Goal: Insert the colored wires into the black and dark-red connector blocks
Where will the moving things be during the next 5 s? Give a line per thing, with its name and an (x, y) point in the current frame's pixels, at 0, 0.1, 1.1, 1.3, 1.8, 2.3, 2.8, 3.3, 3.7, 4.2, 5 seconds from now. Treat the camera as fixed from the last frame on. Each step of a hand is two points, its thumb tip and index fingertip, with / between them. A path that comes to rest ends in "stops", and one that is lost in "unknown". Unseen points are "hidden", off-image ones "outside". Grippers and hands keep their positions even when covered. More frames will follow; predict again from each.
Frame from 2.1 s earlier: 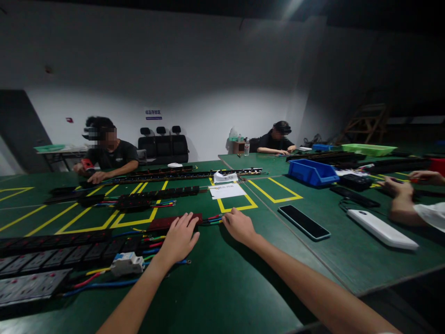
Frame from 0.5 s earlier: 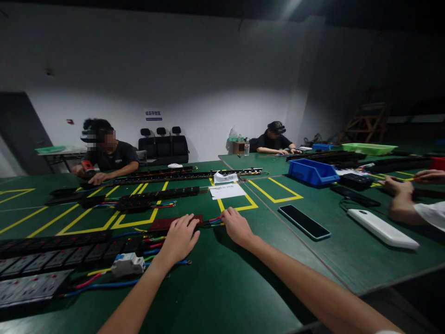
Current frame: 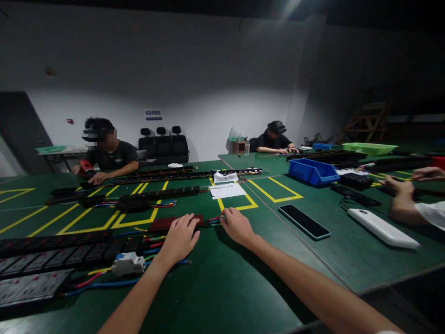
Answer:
right hand: (222, 218)/(222, 216) (223, 220)/(222, 215) (224, 217)/(221, 214) (227, 220)/(222, 210) (226, 217)/(225, 214) (223, 216)/(224, 218) (219, 219)/(219, 216) (222, 213)/(222, 218) (228, 209)/(227, 216) (226, 218)/(227, 225) (225, 220)/(222, 219)

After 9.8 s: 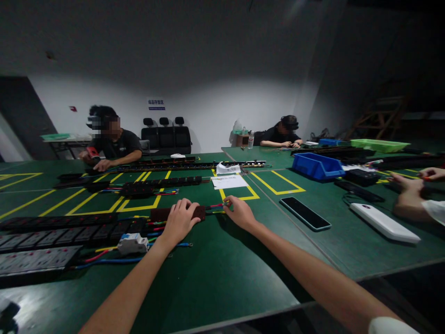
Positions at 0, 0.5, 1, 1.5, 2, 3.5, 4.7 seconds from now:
right hand: (226, 208)/(224, 203) (224, 207)/(224, 206) (225, 210)/(224, 208) (224, 211)/(223, 206) (224, 211)/(223, 204) (224, 212)/(223, 206) (220, 213)/(215, 205)

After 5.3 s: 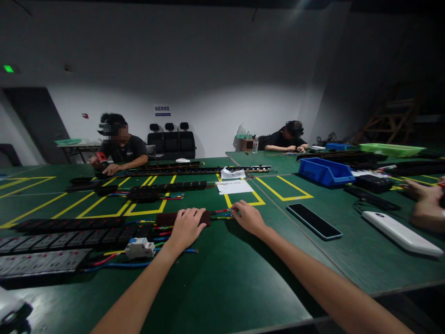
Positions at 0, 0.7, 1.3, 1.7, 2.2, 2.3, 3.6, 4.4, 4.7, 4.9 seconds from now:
right hand: (233, 211)/(233, 212) (230, 215)/(226, 215) (229, 221)/(222, 215) (228, 217)/(222, 215) (234, 217)/(222, 216) (234, 217)/(222, 216) (230, 212)/(228, 209) (233, 215)/(233, 216) stops

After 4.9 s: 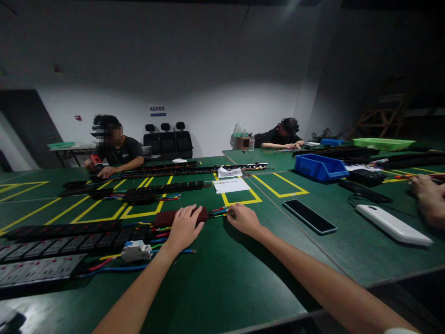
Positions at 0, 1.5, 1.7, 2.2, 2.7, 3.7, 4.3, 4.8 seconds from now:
right hand: (229, 215)/(229, 215) (229, 215)/(229, 215) (229, 215)/(229, 215) (228, 210)/(227, 211) (228, 211)/(227, 211) (225, 217)/(219, 214) stops

